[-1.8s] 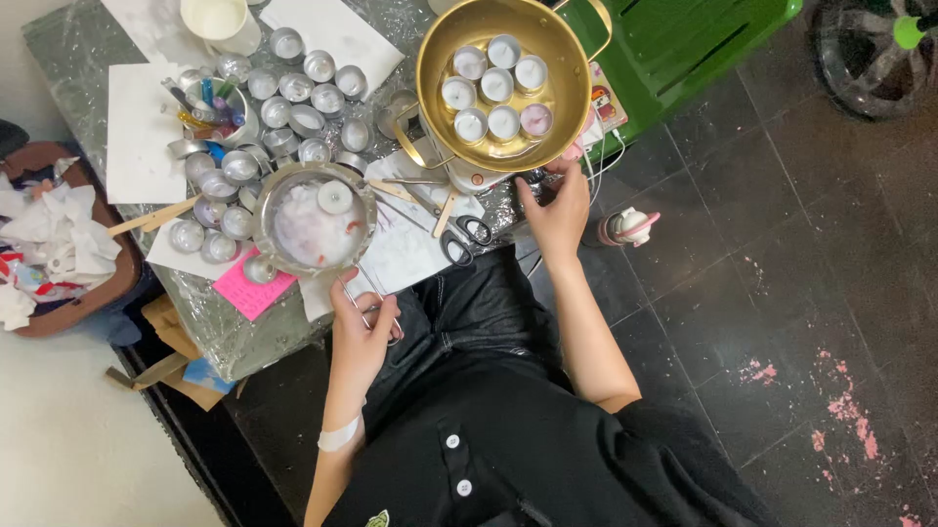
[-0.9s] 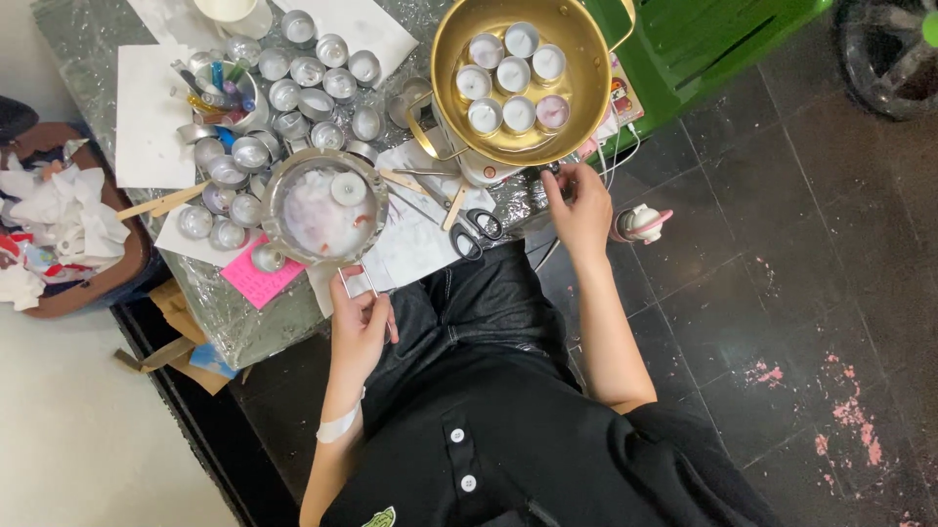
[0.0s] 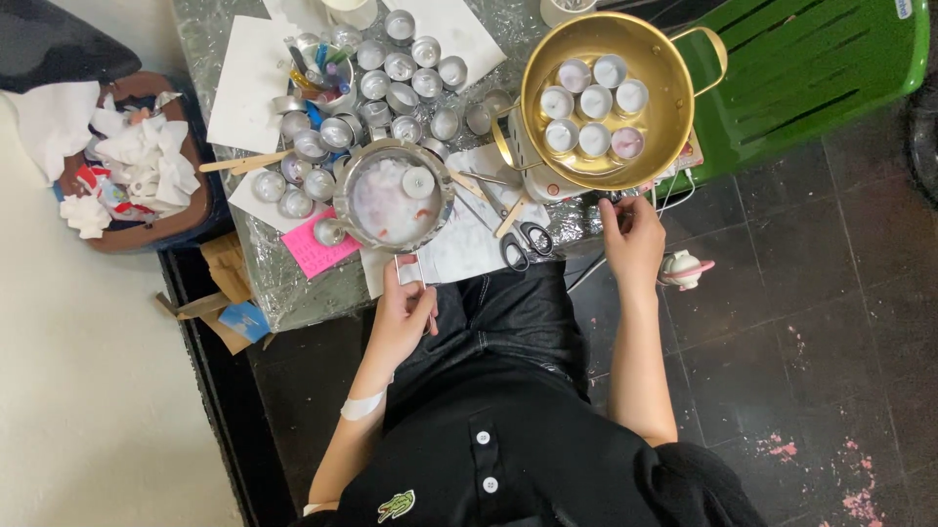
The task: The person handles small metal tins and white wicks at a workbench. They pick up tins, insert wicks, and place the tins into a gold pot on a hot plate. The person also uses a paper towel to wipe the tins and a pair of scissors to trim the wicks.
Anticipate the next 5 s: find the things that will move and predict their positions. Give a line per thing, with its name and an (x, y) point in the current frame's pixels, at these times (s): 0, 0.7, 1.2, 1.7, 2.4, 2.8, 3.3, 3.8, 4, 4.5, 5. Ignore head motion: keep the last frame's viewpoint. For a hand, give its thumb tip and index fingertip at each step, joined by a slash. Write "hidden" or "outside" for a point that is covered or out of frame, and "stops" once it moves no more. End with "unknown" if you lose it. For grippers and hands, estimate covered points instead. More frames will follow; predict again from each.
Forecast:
fresh white paper towel: hidden hidden hidden hidden hidden hidden hidden (668, 122) (719, 137) (594, 122) (488, 138)
left hand: (433, 291)/(415, 261) (433, 291)/(415, 255) (433, 289)/(413, 252) (434, 292)/(417, 256) (412, 297)/(358, 251) (614, 284)/(619, 217) (710, 254)/(723, 204) (688, 245)/(699, 198) (683, 233)/(695, 185) (551, 162)/(559, 114) (452, 196)/(447, 139)
right hand: (604, 202)/(619, 212) (598, 204)/(626, 200) (602, 203)/(620, 201) (598, 205)/(628, 197) (601, 209)/(629, 197) (643, 208)/(665, 189) (651, 151)/(677, 132) (690, 119)/(693, 121) (796, 114)/(792, 115) (640, 108)/(646, 97) (503, 102)/(507, 74)

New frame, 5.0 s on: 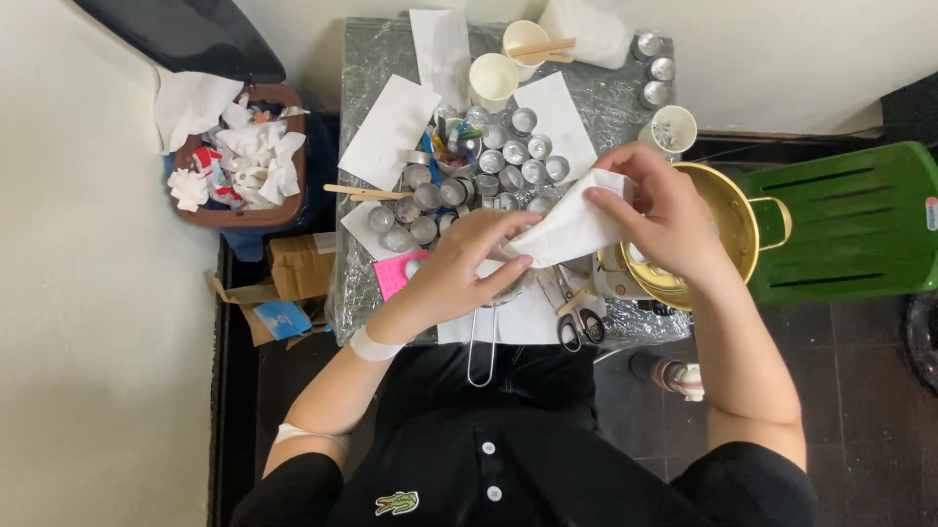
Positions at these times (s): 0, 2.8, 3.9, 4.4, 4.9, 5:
fresh white paper towel: (572, 222) hidden hidden hidden hidden (543, 90)
folded white paper towel: (388, 132) (404, 113) (392, 14) (397, 26) (418, 46) (418, 46)
left hand: (528, 263)/(538, 215) (387, 82)/(381, 70) (425, 44)/(414, 9) (407, 48)/(412, 18) (432, 171)/(437, 167) (428, 197)/(433, 189)

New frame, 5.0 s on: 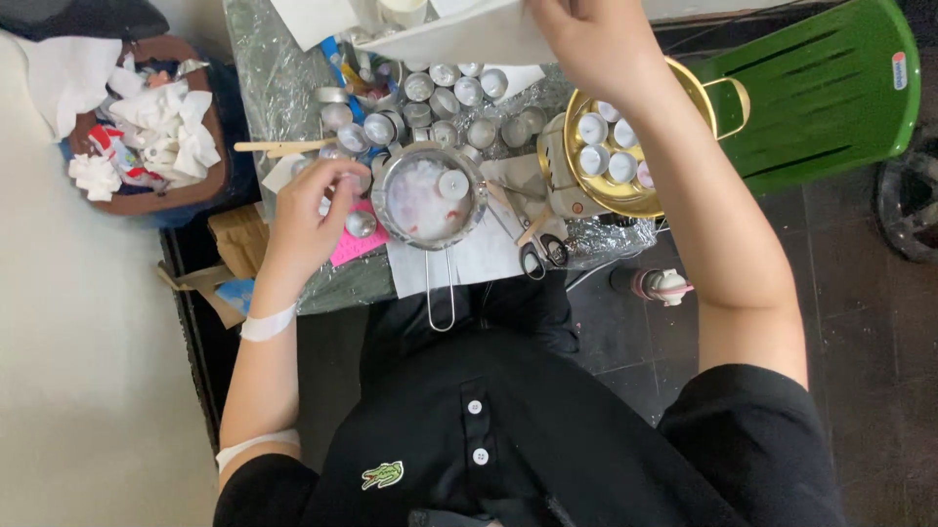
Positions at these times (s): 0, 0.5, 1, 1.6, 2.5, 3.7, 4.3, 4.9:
steel wax melting pot with wire handle: (428, 196) (428, 196) (428, 196) (441, 214) (527, 189) (445, 206) (420, 230) (425, 269)
fresh white paper towel: (462, 37) (434, 326) (369, 330) (341, 366) (473, 299) (501, 364) stops
left hand: (356, 177)/(359, 167) (376, 213)/(377, 195) (325, 235)/(325, 216) (339, 289)/(344, 266) (445, 246)/(443, 221) (453, 282)/(465, 278) (415, 298)/(425, 296) (388, 333)/(398, 337)
right hand: (542, 12)/(543, 12) (514, 187)/(516, 169) (449, 284)/(441, 283) (466, 283)/(461, 303) (547, 291)/(536, 315) (464, 289)/(457, 306) (489, 238)/(486, 231) (476, 212)/(485, 210)

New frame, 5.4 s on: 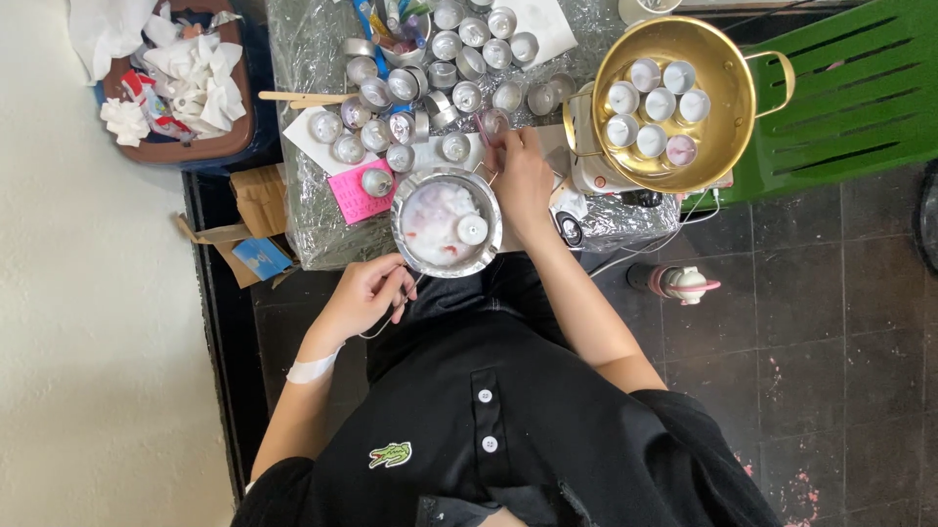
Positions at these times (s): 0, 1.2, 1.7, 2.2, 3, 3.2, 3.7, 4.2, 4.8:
steel wax melting pot with wire handle: (446, 221) (427, 232) stops
fresh white paper towel: (506, 234) (507, 223) (514, 225) (506, 220) (506, 203) (498, 211) (488, 238) stops
wooden craft stick: hidden (523, 159) (523, 159) (523, 159) (523, 159) (523, 159) (522, 150) (521, 140) (441, 123)
bunch of purple-stained wicks: (491, 139) (489, 163) hidden hidden (540, 137) (540, 131) (538, 113) (512, 126) hidden
left hand: (402, 273)/(407, 285) (392, 233)/(381, 225) (504, 150)/(504, 153) (498, 156)/(497, 161) (505, 144)/(507, 137) (506, 133)/(507, 136) (505, 131)/(506, 126) (493, 137)/(491, 131) (415, 145)/(425, 142)
right hand: (491, 150)/(499, 145) (515, 192)/(525, 180) (518, 186)/(520, 178) (520, 189)/(529, 186) (508, 213)/(518, 207) (515, 204)/(526, 195) (521, 162)/(524, 155) (519, 147)/(526, 143) (451, 124)/(454, 122)

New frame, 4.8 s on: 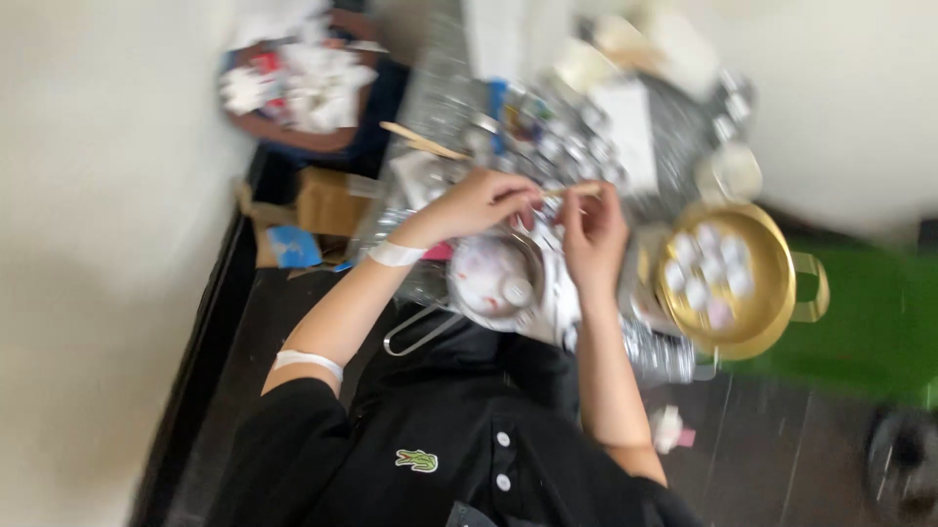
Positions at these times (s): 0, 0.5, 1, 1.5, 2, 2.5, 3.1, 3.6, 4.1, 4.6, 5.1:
steel wax melting pot with wire handle: (494, 278) (494, 278) (494, 278) (494, 278) (494, 278) (494, 278) (494, 278) (499, 250) stops
wooden craft stick: (564, 190) (334, 114) (296, 75) (262, 42) stops
left hand: (532, 199)/(538, 199) (291, 118)/(299, 120) (308, 134)/(281, 106) (409, 61)/(408, 54) (455, 33)/(461, 13) (454, 41)/(461, 24) (422, 310)/(403, 293) (454, 302)/(435, 294) (452, 305)/(438, 276) (461, 291)/(446, 249) (473, 289)/(467, 249)
right hand: (568, 193)/(570, 192) (336, 96)/(342, 85) (363, 85)/(370, 23) (509, 19)/outside (498, 40)/(479, 30) unknown

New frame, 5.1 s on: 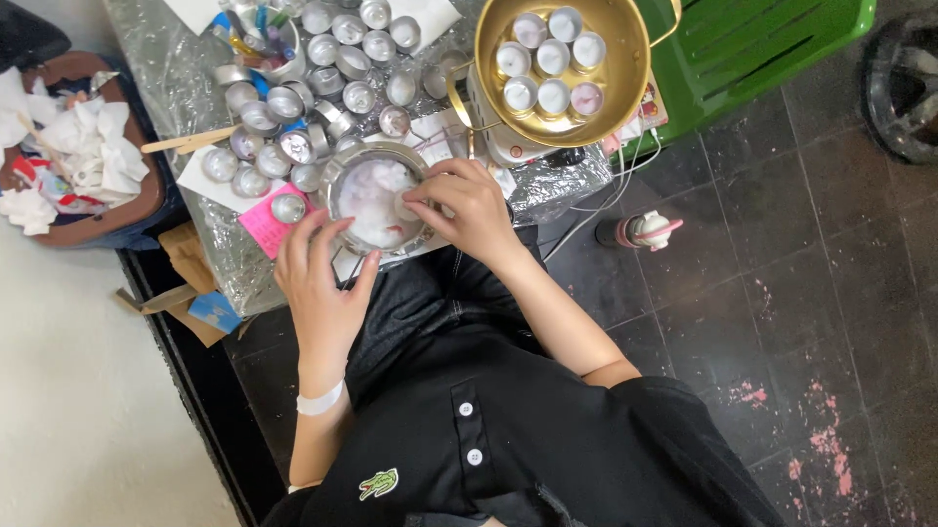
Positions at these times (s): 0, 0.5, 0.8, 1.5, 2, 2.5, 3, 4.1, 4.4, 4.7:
wooden craft stick: (486, 181) (486, 181) (486, 181) (480, 168) (466, 181) (449, 181) (461, 182) stops
metal tweezers: (412, 201) (412, 201) (412, 201) (412, 201) (452, 201) (495, 200) (541, 200) outside outside (572, 19)
left hand: (377, 255)/(341, 222) (381, 257)/(344, 222) (393, 259)/(327, 210) (481, 279)/(476, 261) (470, 250)/(464, 233) (481, 262)/(476, 256) (439, 287)/(447, 265) (303, 232)/(304, 223) (306, 239)/(306, 232) (334, 241)/(328, 231)
right hand: (414, 206)/(408, 193) (483, 192)/(461, 164) (515, 182)/(508, 164) (497, 208)/(487, 178) (490, 216)/(483, 190) (488, 215)/(473, 197) (560, 199)/(549, 193) (557, 14)/(561, 17) (557, 13)/(560, 17) (555, 25)/(559, 25)

